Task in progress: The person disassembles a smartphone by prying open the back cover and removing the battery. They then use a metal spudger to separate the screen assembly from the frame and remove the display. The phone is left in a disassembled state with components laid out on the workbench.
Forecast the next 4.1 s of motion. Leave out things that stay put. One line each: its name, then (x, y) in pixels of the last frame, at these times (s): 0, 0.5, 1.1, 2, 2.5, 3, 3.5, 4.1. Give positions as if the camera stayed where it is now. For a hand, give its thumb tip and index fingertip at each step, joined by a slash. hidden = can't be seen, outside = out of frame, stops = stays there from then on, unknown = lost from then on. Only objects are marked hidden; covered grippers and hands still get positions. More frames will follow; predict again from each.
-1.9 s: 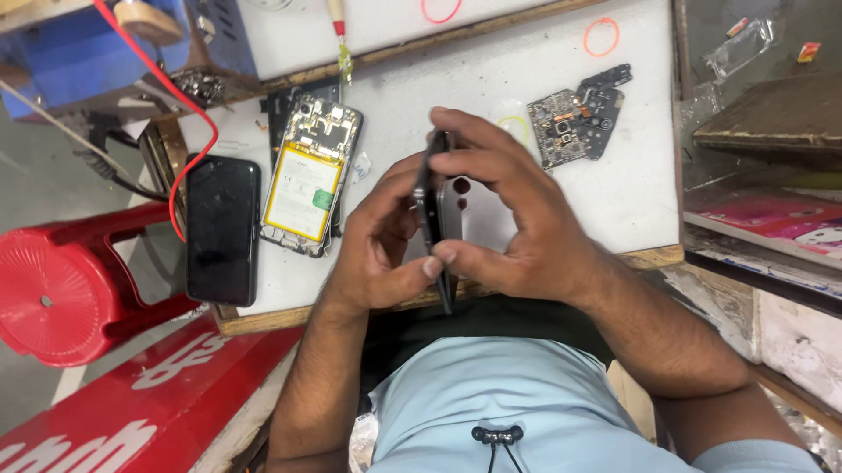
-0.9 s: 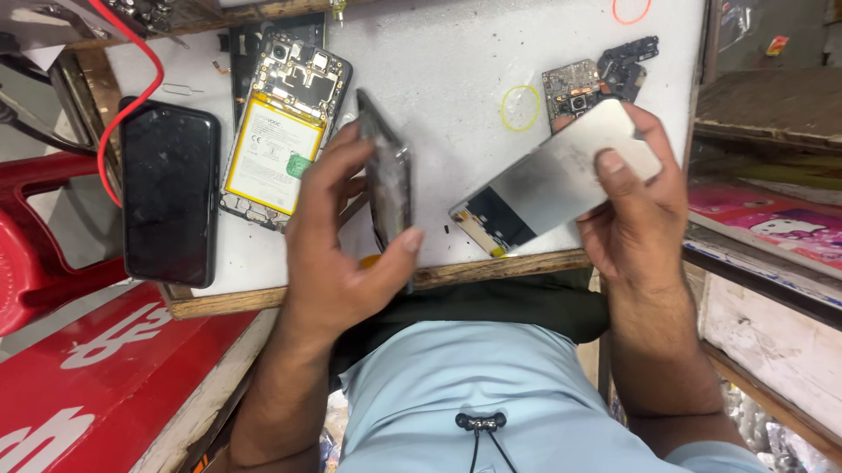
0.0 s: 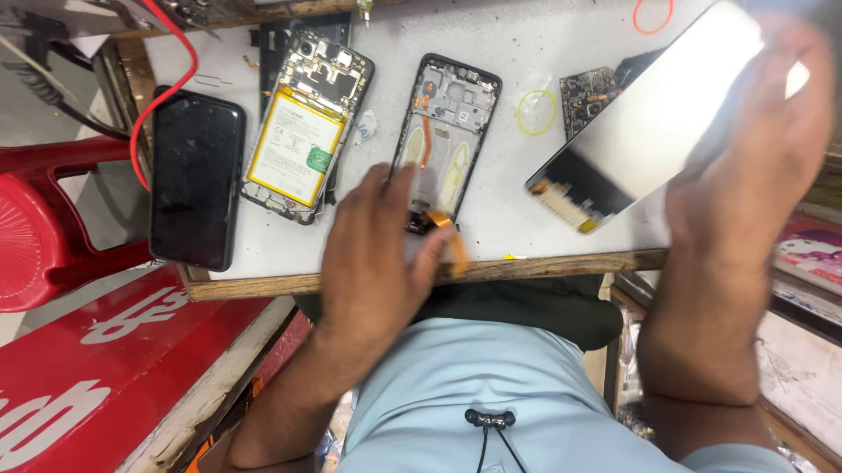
black phone midframe: (442, 145) (447, 139) (444, 152) (444, 152) (444, 152) (444, 152) (444, 152) (476, 215)
silver-backed phone display panel: (651, 118) (595, 147) (524, 183) hidden hidden hidden hidden hidden
left hand: (449, 229)/(409, 162) (452, 225)/(448, 159) (437, 223)/(437, 187) unknown
right hand: (794, 68)/(748, 68) outside (579, 170)/(610, 105) (527, 176)/(511, 163) (540, 178)/(525, 164) (537, 187)/(519, 178) (547, 184)/(530, 174) (546, 189)/(543, 127)

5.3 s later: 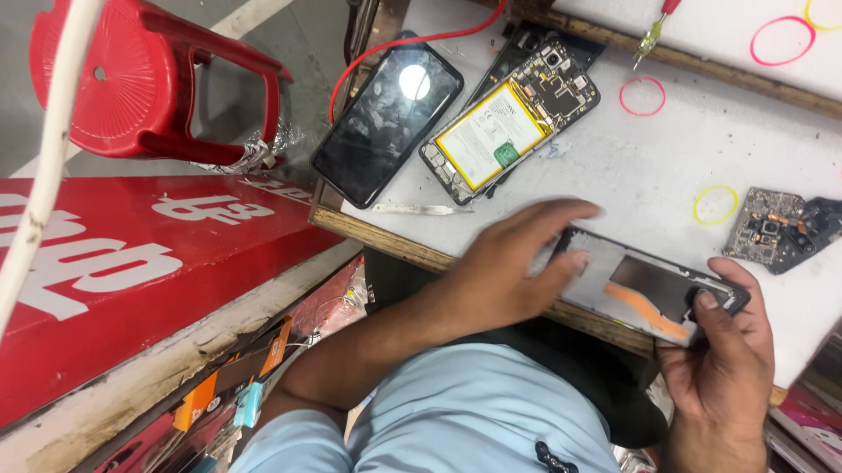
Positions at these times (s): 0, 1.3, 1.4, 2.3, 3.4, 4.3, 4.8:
black phone midframe: (645, 285) (626, 286) (626, 286) (618, 286) (615, 283) (616, 289) (616, 274)
left hand: (581, 256)/(592, 207) (549, 238)/(558, 215) (567, 238)/(576, 215) (576, 231)/(575, 223) (571, 225)/(573, 218) (577, 224)/(580, 219) (554, 231)/(551, 211)
right hand: (703, 296)/(711, 271) (659, 336)/(648, 292) (652, 341)/(644, 297) (641, 341)/(637, 303) (641, 336)/(638, 301) (639, 334)/(637, 299) (658, 317)/(647, 281)

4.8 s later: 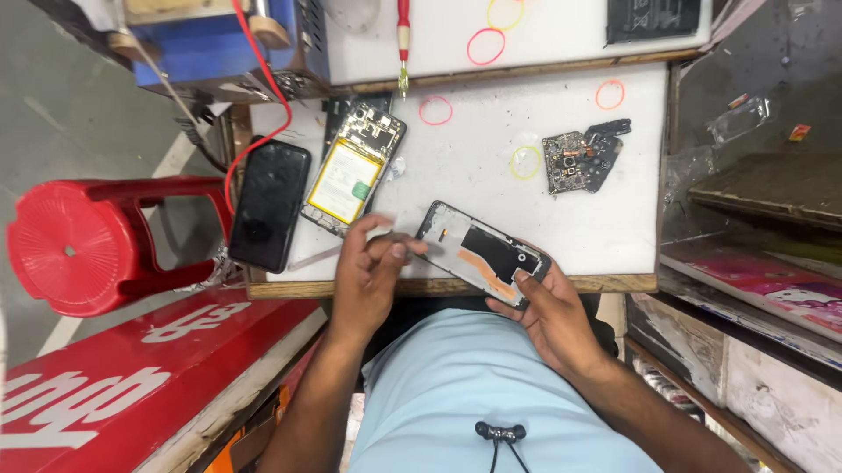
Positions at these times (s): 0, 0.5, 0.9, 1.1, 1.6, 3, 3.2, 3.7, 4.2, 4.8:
black phone midframe: (483, 255) (479, 264) (475, 258) (474, 258) (477, 262) (471, 266) (471, 266) (471, 267) (468, 267) (457, 262)
left hand: (400, 245)/(394, 232) (423, 247)/(414, 230) (417, 234)/(413, 224) (423, 221)/(420, 214) (426, 222)/(421, 211) (452, 234)/(446, 226) (441, 225)/(435, 218) (437, 226)/(433, 223) (453, 230)/(447, 228) (500, 268)/(494, 260)
right hand: (522, 274)/(512, 249) (516, 281)/(507, 260) (512, 274)/(506, 253) (510, 276)/(504, 252) (509, 282)/(505, 259) (501, 285)/(497, 261) (503, 286)/(499, 261) (502, 287)/(499, 262) (501, 289)/(498, 264) (480, 304)/(492, 261)

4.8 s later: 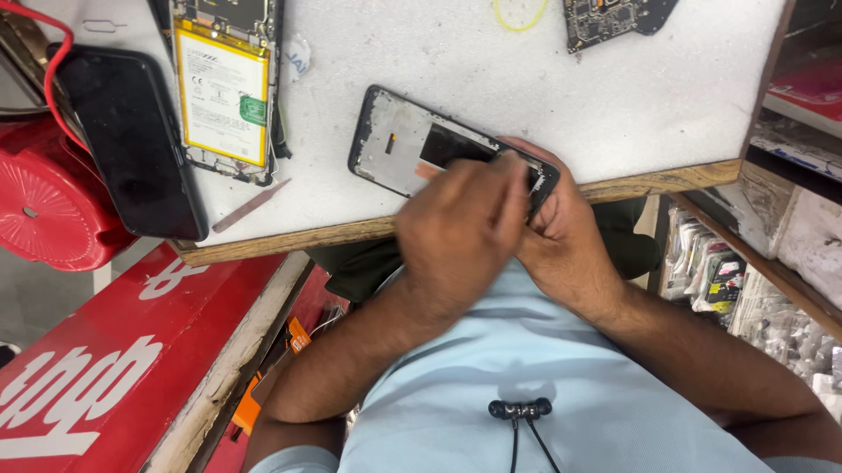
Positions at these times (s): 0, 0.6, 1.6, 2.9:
left hand: (517, 174)/(505, 161) (519, 160)/(507, 153) (522, 148)/(515, 121) (524, 126)/(515, 106)
right hand: (492, 219)/(506, 146) (491, 207)/(502, 140) (506, 166)/(496, 121) (505, 174)/(500, 120)

